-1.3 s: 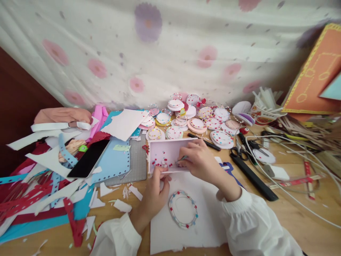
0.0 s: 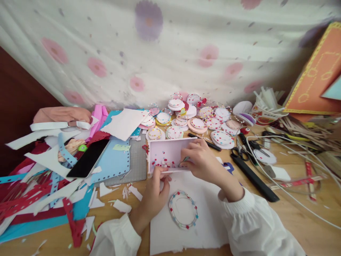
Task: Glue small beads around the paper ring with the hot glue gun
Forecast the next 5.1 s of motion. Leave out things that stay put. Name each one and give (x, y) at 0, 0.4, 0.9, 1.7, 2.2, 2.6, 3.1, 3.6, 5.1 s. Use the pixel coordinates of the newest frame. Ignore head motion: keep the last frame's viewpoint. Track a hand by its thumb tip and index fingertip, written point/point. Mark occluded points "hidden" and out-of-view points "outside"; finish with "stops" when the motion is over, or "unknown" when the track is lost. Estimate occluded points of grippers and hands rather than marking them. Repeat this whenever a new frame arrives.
teal tweezers: (184, 160) (181, 164) (197, 155) (192, 181) (195, 183) (195, 181) (195, 180) (201, 180) (160, 201)
beaded paper ring: (183, 209) (183, 209) (183, 209) (183, 209) (183, 209) (183, 209) (183, 209) (183, 209) (176, 209)
left hand: (165, 181)/(168, 173) (166, 181)/(168, 172) (166, 181)/(168, 168) (170, 181)/(172, 180) (170, 179)/(173, 183) (168, 176)/(171, 181) (169, 179)/(173, 183) (171, 176)/(176, 182) (168, 183)/(162, 191)
right hand: (185, 160)/(184, 163) (184, 161)/(182, 167) (195, 155)/(197, 156) (192, 181)/(194, 183) (192, 184)/(195, 184) (191, 182)/(196, 181) (193, 180)/(197, 179) (198, 180)/(204, 182) (190, 207)/(192, 210)

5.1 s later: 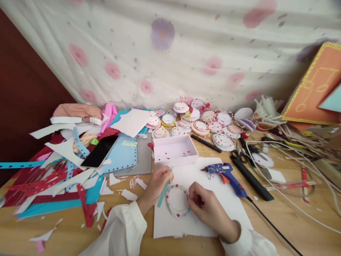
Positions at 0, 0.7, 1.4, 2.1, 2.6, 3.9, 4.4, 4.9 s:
teal tweezers: (165, 190) (170, 194) stops
blue hot glue gun: (225, 174) (224, 171) (215, 168) (213, 173) (212, 173) (212, 174) (212, 173) (220, 169)
left hand: (172, 174)/(167, 182) (179, 182)/(171, 188) stops
right hand: (191, 199)/(193, 201) (219, 180)/(233, 172) (207, 172)/(220, 168) (207, 177)/(217, 171) (208, 177)/(216, 171) (208, 178)/(216, 171) (208, 179)/(216, 171) (215, 173)/(225, 166)

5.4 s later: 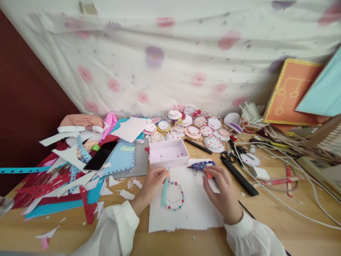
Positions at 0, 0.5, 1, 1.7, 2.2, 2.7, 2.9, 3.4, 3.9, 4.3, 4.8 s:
teal tweezers: (166, 188) (186, 190) (191, 169) (185, 174) (185, 174) (186, 174) (185, 176) (185, 176) (187, 175) (195, 173) (192, 144)
left hand: (170, 173)/(168, 182) (182, 169)/(178, 182) (167, 186)/(166, 187) (169, 185)/(167, 187) (168, 183)/(167, 187) (168, 183)/(166, 188) (168, 183)/(166, 187) (168, 183)/(166, 187) (168, 183)/(166, 186) (157, 170)/(158, 158) (159, 172)/(158, 170)
right hand: (204, 178)/(203, 170) (186, 182)/(178, 179) (187, 172)/(185, 171) (182, 178)/(180, 176) (181, 179)/(179, 176) (182, 178)/(181, 174) (181, 180)/(178, 175) (181, 180)/(178, 176) (182, 179)/(180, 172) (188, 172)/(190, 170) (185, 144)/(188, 142)

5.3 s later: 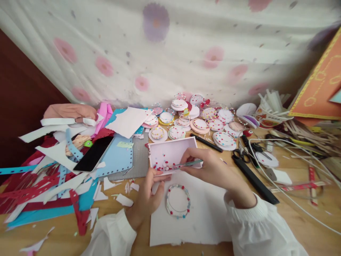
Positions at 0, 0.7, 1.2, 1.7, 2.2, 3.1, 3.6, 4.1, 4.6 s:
teal tweezers: (189, 164) (180, 159) (177, 162) (202, 174) (200, 182) (192, 191) (194, 189) (185, 186) (159, 176)
left hand: (162, 182)/(162, 175) (162, 184)/(162, 175) (162, 185)/(162, 175) (162, 184)/(161, 172) (158, 177)/(160, 167) (168, 182)/(172, 187) (168, 181)/(173, 187) (167, 181)/(173, 189) (160, 174)/(159, 188)
right hand: (183, 167)/(184, 166) (182, 162)/(184, 163) (178, 162)/(176, 166) (196, 175)/(210, 180) (196, 180)/(212, 184) (189, 191)/(203, 196) (191, 190)/(204, 193) (186, 187)/(190, 200) (159, 203)/(152, 200)

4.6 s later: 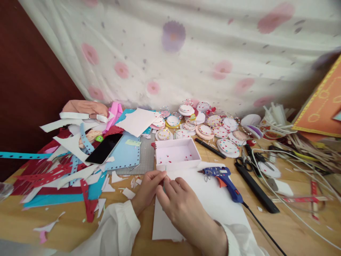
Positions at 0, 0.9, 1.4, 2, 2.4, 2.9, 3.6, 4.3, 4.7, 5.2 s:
teal tweezers: (166, 173) (162, 197) (163, 198) (166, 201) (166, 202) (166, 202) (166, 202) (166, 202) (165, 201) (189, 210)
blue hot glue gun: (222, 177) (220, 176) (236, 174) (211, 174) (208, 176) (207, 176) (207, 177) (216, 175) (226, 176) (230, 179)
left hand: (167, 171)/(165, 184) (171, 182)/(168, 193) (173, 185)/(167, 196) (172, 188)/(166, 197) (173, 190)/(166, 197) (172, 190)/(165, 197) (172, 189)/(165, 196) (174, 189)/(166, 197) (174, 185)/(165, 196) (190, 182)/(176, 198)
right hand: (165, 197)/(159, 193) (218, 187)/(230, 183) (230, 184)/(240, 178) (208, 183)/(215, 181) (206, 185)/(212, 181) (207, 185)/(213, 182) (207, 185)/(213, 181) (213, 181)/(221, 177) (227, 183)/(237, 176) (192, 201)/(182, 197)

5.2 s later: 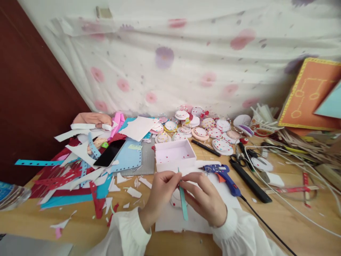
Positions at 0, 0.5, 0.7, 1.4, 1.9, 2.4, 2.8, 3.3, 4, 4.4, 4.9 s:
teal tweezers: (182, 196) (206, 168) (202, 166) (193, 175) (193, 176) (194, 175) (199, 169) (214, 173) (198, 187) (196, 189) (199, 190)
left hand: (183, 173)/(172, 188) (173, 174)/(168, 185) (173, 190)/(169, 194) (174, 189)/(172, 192) (174, 188)/(172, 193) (175, 188)/(172, 193) (175, 186)/(171, 193) (170, 189)/(170, 201) (181, 195)/(178, 205) (179, 189)/(177, 202) (177, 188)/(175, 199)
right hand: (186, 189)/(176, 184) (199, 168)/(200, 167) (199, 167)/(200, 167) (190, 178)/(189, 176) (189, 180)/(188, 178) (190, 179)/(190, 176) (196, 172)/(198, 168) (223, 164)/(218, 172) (190, 191)/(193, 198) (188, 194)/(193, 202) (189, 191)/(194, 201)

